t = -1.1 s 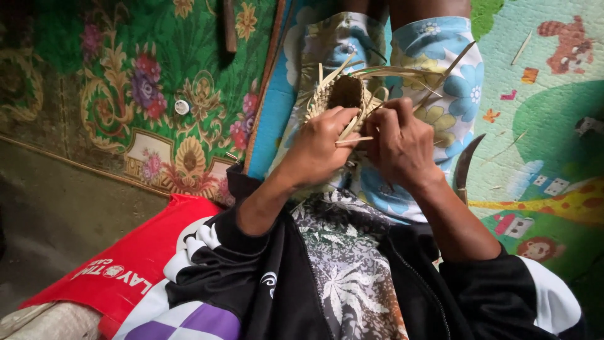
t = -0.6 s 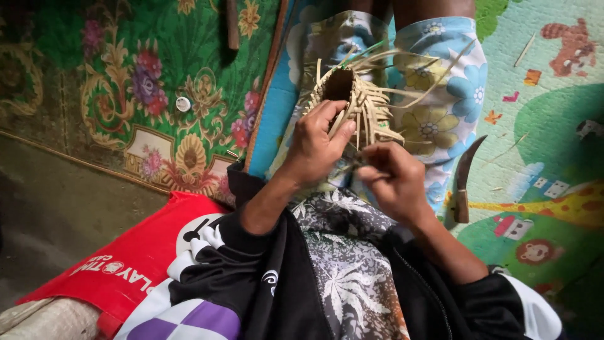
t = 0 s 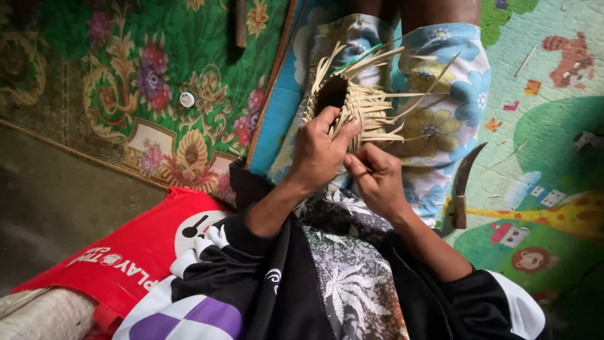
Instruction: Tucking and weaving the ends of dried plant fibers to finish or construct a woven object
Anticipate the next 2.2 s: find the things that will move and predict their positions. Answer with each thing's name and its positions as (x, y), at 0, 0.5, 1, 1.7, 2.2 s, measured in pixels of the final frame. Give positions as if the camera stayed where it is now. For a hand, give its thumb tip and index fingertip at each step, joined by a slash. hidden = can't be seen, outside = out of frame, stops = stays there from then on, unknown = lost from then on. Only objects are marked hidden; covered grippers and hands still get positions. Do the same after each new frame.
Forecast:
small woven fiber basket with loose ends: (346, 107) (349, 94) (341, 96) (343, 104) (347, 108)
left hand: (360, 124)/(353, 125) (347, 112)/(345, 117) (344, 123)/(351, 113) (335, 118)/(334, 144) (337, 121)/(334, 152)
right hand: (347, 156)/(351, 168) (338, 180)/(351, 190) (401, 155)/(395, 148) (372, 162)/(378, 174) (370, 156)/(360, 150)

